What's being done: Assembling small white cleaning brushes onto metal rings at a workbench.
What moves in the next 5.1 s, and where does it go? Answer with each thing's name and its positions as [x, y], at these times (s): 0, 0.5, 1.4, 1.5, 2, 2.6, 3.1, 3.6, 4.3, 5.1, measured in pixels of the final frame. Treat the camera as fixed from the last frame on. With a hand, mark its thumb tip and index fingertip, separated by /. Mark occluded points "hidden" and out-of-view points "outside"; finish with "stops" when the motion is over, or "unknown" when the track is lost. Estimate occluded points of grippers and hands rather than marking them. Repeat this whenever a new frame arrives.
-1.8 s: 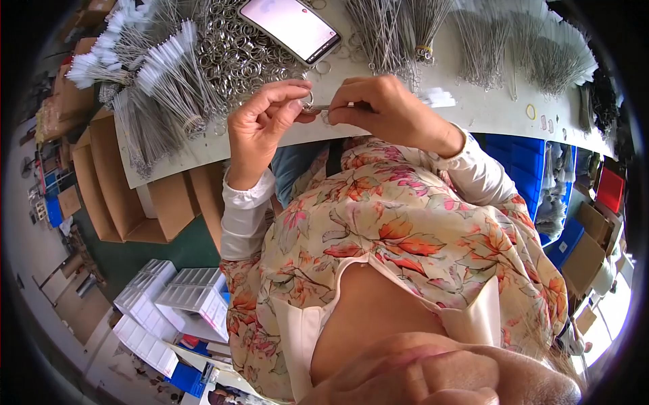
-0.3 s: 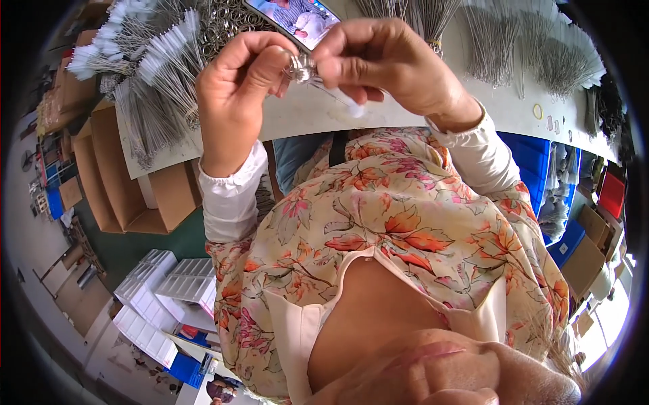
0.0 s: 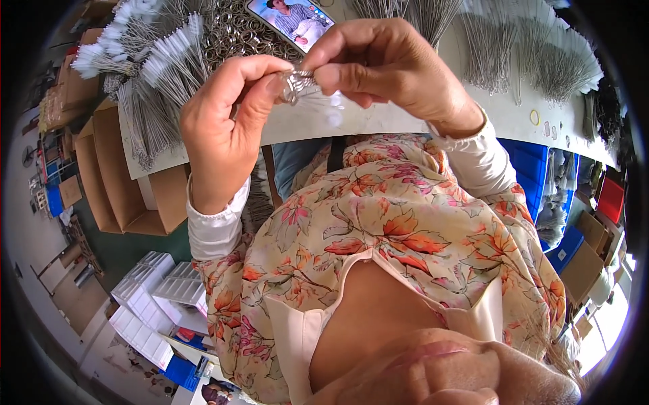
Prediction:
metal ring: [289, 87] [244, 99] hidden hidden hidden hidden hidden hidden hidden hidden
bunch of white wire brushes: [316, 96] [274, 112] [224, 181] [208, 204] hidden hidden hidden hidden hidden hidden
left hand: [278, 75]/[283, 72] [241, 76]/[254, 62] [232, 163]/[222, 156] [202, 198]/[195, 193] [260, 243]/[262, 241] [92, 90]/[96, 79] [126, 44]/[125, 52] [152, 2]/[155, 10] unknown
right hand: [321, 76]/[310, 73] [293, 98]/[285, 98] [240, 136]/[248, 139] [239, 131]/[246, 135] [269, 91]/[268, 96] [319, 1]/[314, 9] outside outside unknown

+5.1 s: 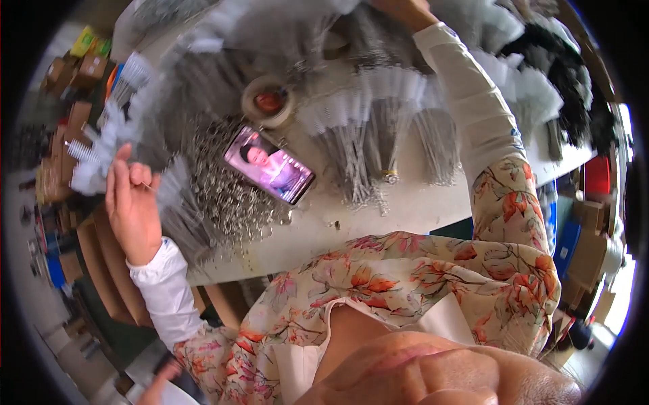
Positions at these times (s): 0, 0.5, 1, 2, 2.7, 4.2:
metal ring: hidden hidden hidden hidden [307, 223] [309, 248]
bunch of white wire brushes: [114, 167] [179, 190] [336, 174] [386, 245] [373, 217] [330, 246]
left hand: [117, 165]/[129, 143] [147, 175]/[163, 157] [327, 210]/[326, 199] [372, 265]/[372, 256] [303, 240]/[307, 239] [307, 268]/[297, 262]
right hand: outside outside [326, 230]/[307, 205] [379, 256]/[381, 259] [355, 238]/[352, 236] [320, 271]/[315, 266]

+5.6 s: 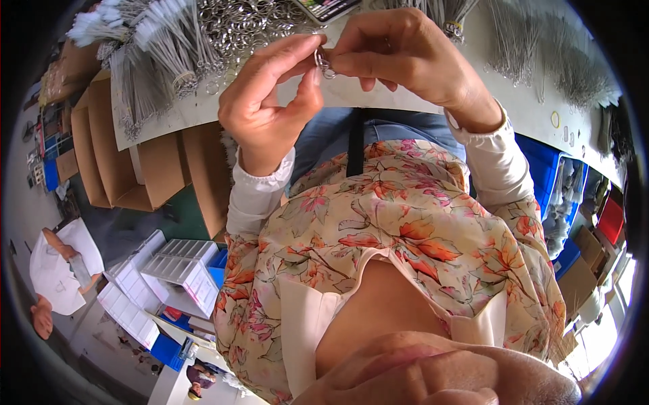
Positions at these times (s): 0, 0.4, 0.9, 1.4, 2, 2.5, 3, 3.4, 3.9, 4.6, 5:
metal ring: [319, 61] [350, 69] [353, 82] [355, 77] stops
bunch of white wire brushes: [355, 75] [423, 74] [422, 78] [420, 88] stops
bunch of white wire brushes: hidden hidden hidden hidden hidden hidden hidden hidden outside [502, 88] [489, 108]
left hand: [312, 68]/[309, 39] [258, 68]/[253, 44] [145, 66]/[142, 79] [117, 71]/[119, 72] [182, 27]/[174, 34] [127, 26]/[129, 21] [155, 65]/[167, 46] [178, 92]/[196, 79] [350, 45]/[359, 22] [448, 82]/[459, 44] [457, 129]/[465, 56]
right hand: [334, 57]/[341, 67] [370, 71]/[362, 66] [379, 80]/[377, 72] outside outside [521, 12]/[522, 13] unknown

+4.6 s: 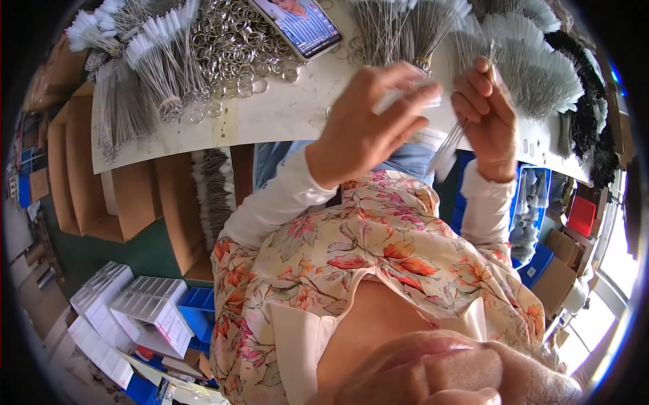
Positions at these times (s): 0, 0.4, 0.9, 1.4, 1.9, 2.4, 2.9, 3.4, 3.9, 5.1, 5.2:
metal ring: [329, 117] [329, 117] [329, 117] [329, 117] [327, 114] [342, 121] [344, 115] [342, 92] [340, 85] [346, 95] [345, 95]
bunch of white wire brushes: [388, 125] [388, 125] [388, 125] [388, 125] [373, 125] [380, 133] [349, 140] [357, 127] [355, 125] [350, 126] [350, 127]
bunch of white wire brushes: [467, 119] [455, 139] [454, 153] [520, 148] [431, 132] [413, 132] [403, 142] [388, 105] [380, 105] [386, 104] [387, 105]
left hand: [420, 119]/[434, 84] [430, 161]/[437, 94] [427, 183]/[432, 156] [344, 118]/[328, 101] [328, 116]/[321, 115] [332, 119]/[338, 108] [336, 121]/[342, 91] [335, 100]/[334, 69] [333, 98]/[329, 61] [336, 104]/[333, 73] [336, 105]/[332, 74]
right hand: [488, 72]/[475, 65] [423, 136]/[418, 133] [432, 154]/[427, 159] [472, 129]/[474, 129] [390, 132]/[391, 129] [374, 140]/[372, 136] [367, 140]/[363, 138] [375, 84]/[358, 94] [356, 85]/[347, 95] [365, 93]/[363, 89] [366, 93]/[366, 88]

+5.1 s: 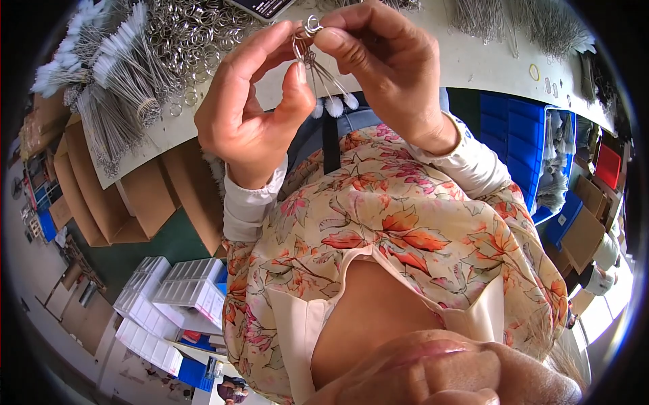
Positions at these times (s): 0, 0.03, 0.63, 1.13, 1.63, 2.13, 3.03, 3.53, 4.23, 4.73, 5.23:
metal ring: [300, 48] [300, 48] [296, 60] [288, 66] [292, 57] [306, 63] [309, 61] [301, 50] [319, 64] [296, 59] [273, 59]
bunch of white wire brushes: [323, 81] [323, 81] [317, 91] [311, 97] [313, 91] [320, 92] [333, 91] [337, 87] [333, 93] [310, 96] [318, 97]
bunch of white wire brushes: [355, 46] [354, 46] [374, 56] [364, 64] [337, 64] [349, 72] [353, 69] [393, 71] [398, 75] [369, 91] [337, 87]
left hand: [293, 60]/[274, 28] [294, 62]/[274, 28] [290, 72]/[271, 36] [284, 78]/[263, 41] [286, 68]/[266, 37] [298, 72]/[283, 41] [296, 72]/[280, 35] [292, 61]/[277, 30] [308, 73]/[302, 40] [267, 51]/[289, 51] [255, 51]/[274, 49]
right hand: [321, 39]/[321, 34] [321, 39]/[324, 33] [313, 49]/[325, 36] [305, 61]/[310, 46] [311, 55]/[296, 48] [326, 64]/[315, 63] [330, 55]/[324, 50] [345, 52]/[335, 41] [347, 61]/[332, 51] [318, 53]/[312, 70] [302, 66]/[298, 68]

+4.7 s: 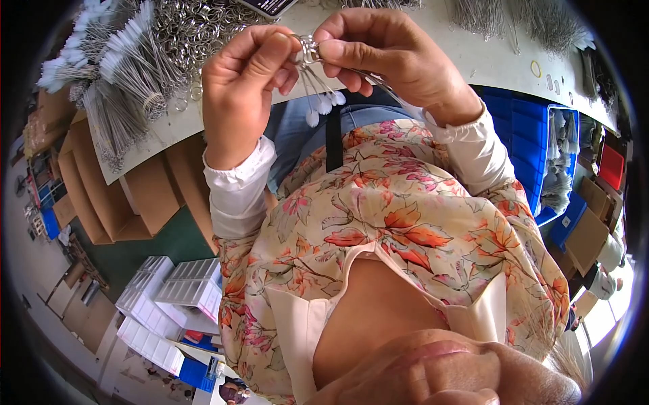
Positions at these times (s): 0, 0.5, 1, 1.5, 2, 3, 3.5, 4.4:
metal ring: [301, 50] [279, 50] [260, 51] [184, 102] hidden hidden hidden [174, 220]
bunch of white wire brushes: [315, 84] [322, 86] [295, 93] [214, 131] [224, 169] [229, 189] [230, 203] [210, 219]
bunch of white wire brushes: [373, 81] [342, 77] [311, 88] [246, 145] [228, 165] [234, 174] [239, 190] [211, 217]
left hand: [273, 42]/[294, 42] [262, 43]/[281, 42] [238, 52]/[251, 43] [144, 139]/[142, 103] [236, 174]/[226, 170] [237, 193]/[234, 180] [229, 206]/[225, 192] [208, 229]/[206, 214]
right hand: [323, 45]/[317, 61] [308, 57]/[304, 60] [283, 72]/[278, 62] [197, 60]/[198, 69] [184, 126]/[185, 128] [186, 173]/[193, 171] [181, 177]/[189, 180] [177, 213]/[180, 221]

